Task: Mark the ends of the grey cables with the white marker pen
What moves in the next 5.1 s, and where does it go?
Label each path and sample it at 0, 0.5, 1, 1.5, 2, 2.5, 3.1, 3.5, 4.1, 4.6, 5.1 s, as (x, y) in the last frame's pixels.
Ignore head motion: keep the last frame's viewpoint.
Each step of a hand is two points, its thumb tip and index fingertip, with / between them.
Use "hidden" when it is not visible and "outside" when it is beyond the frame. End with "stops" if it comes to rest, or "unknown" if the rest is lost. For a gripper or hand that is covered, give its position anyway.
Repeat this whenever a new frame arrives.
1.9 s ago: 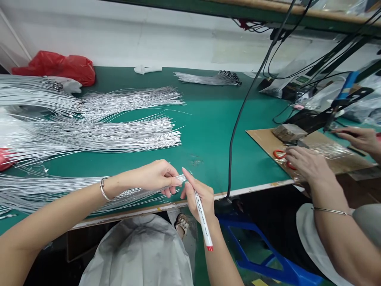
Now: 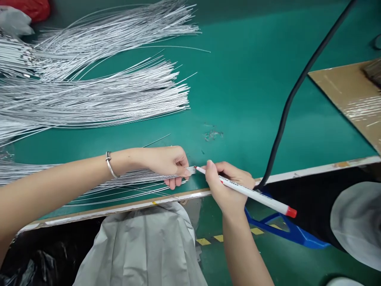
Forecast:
white marker pen with red end: (245, 191) (246, 192) (248, 192) (247, 189) (283, 211) (186, 244) (118, 251) (129, 249) (135, 265) (146, 216) hidden
bunch of grey cables: (113, 183) (111, 183) (110, 184) (110, 184) (99, 188) (24, 227) outside hidden hidden outside hidden
left hand: (196, 179)/(183, 183) (193, 177)/(184, 184) (195, 179)/(184, 184) (192, 178)/(184, 183) (199, 169)/(185, 176) unknown
right hand: (207, 163)/(206, 180) (207, 164)/(206, 182) (208, 167)/(210, 187) (208, 166)/(210, 186) (274, 165)/(234, 157) (102, 172)/(118, 177) unknown

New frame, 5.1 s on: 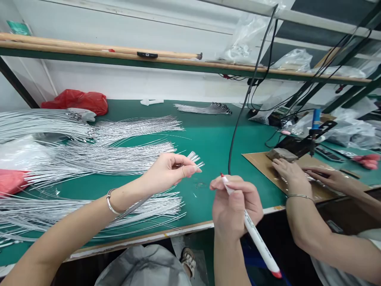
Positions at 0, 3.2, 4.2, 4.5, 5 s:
white marker pen with red end: (250, 226) (211, 171) (234, 215) (233, 223) (228, 225)
bunch of grey cables: (131, 208) (138, 169) hidden hidden hidden
right hand: (230, 189)/(222, 185) (193, 145)/(189, 153) (210, 189)/(207, 193) (208, 197)/(206, 199) (206, 201)/(204, 203)

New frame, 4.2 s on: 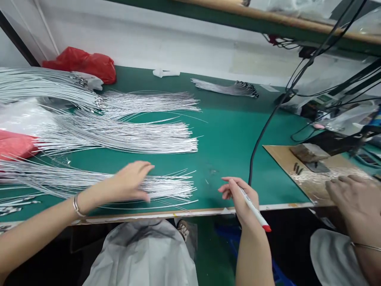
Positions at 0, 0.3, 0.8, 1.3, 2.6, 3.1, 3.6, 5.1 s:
white marker pen with red end: (252, 208) (251, 215) (242, 215) (215, 212) (234, 252) (225, 234) (219, 220) (240, 228)
bunch of grey cables: hidden hidden (107, 185) (112, 197) (96, 212) (127, 217) (154, 222) (119, 201)
left hand: (148, 190)/(151, 167) (152, 192)/(155, 179) (151, 172)/(151, 175) (171, 199)/(165, 205) (194, 219)/(177, 225) unknown
right hand: (229, 178)/(223, 181) (226, 185)/(220, 187) (222, 189)/(216, 190) (190, 178)/(184, 188) (201, 206)/(197, 223) unknown

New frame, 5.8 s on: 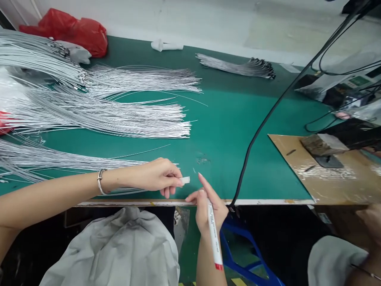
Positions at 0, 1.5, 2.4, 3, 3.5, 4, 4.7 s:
white marker pen with red end: (214, 232) (228, 212) (237, 222) (212, 228) (229, 176) (257, 236) (255, 256)
bunch of grey cables: (92, 181) (118, 182) (111, 183) (144, 202) (98, 127) (84, 111) hidden
left hand: (185, 183)/(175, 193) (189, 191)/(180, 196) (195, 190)/(186, 197) (186, 226)/(194, 181) (78, 131)/(86, 138) (90, 115)/(98, 116) (128, 164)/(123, 170)
right hand: (199, 188)/(195, 174) (203, 185)/(198, 196) (233, 196)/(220, 184) (205, 194)/(196, 204) (204, 148)/(196, 146) (220, 195)/(209, 180) (223, 210)/(217, 195)

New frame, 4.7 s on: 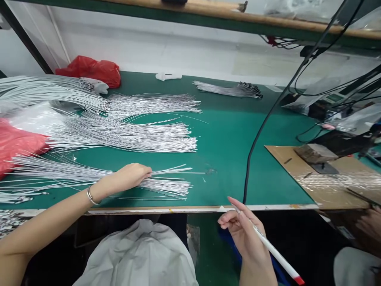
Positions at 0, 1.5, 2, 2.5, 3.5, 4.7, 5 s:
white marker pen with red end: (270, 247) (260, 243) (230, 196) (234, 215) (205, 199) (208, 199) (217, 221)
bunch of grey cables: (110, 176) (110, 178) (105, 177) (101, 181) (109, 187) (116, 183) (113, 185)
left hand: (151, 174)/(146, 180) (154, 177)/(149, 182) (163, 185)/(153, 191) (176, 178)/(173, 188) (183, 184)/(184, 191) (189, 181)/(187, 187) (192, 181)/(183, 191)
right hand: (237, 210)/(230, 198) (235, 211)/(229, 200) (216, 168)/(219, 155) (207, 181)/(203, 187) (184, 177)/(188, 190) (193, 176)/(191, 172) (202, 185)/(202, 162)

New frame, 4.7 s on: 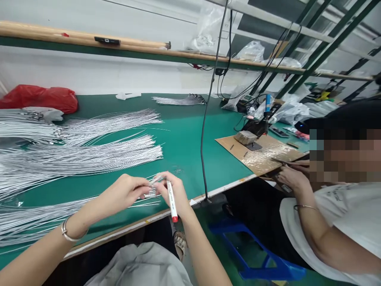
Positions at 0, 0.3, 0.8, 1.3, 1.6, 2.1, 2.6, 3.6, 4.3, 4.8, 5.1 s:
white marker pen with red end: (171, 200) (180, 217) (186, 210) (185, 203) (186, 204) (188, 207) (190, 206) (190, 215) (180, 202) (183, 201) (185, 200)
bunch of grey cables: (74, 214) (68, 218) (73, 218) (80, 219) (84, 223) (86, 223) (93, 229) (95, 220) (106, 213) (126, 201) (110, 210)
left hand: (151, 189)/(153, 196) (152, 188)/(148, 200) (155, 192)/(151, 205) (163, 194)/(160, 200) (163, 193)/(162, 202) (165, 195)/(162, 203) (168, 197)/(165, 204) (165, 188)/(158, 199) (164, 181)/(156, 192) unknown
right hand: (155, 183)/(154, 181) (162, 189)/(161, 169) (165, 187)/(162, 182) (161, 186)/(167, 198) (162, 186)/(167, 199) (162, 189)/(169, 201) (165, 189)/(170, 199) (175, 184)/(169, 174) (168, 179)/(165, 169) (158, 188)/(163, 197) (162, 184)/(169, 196)

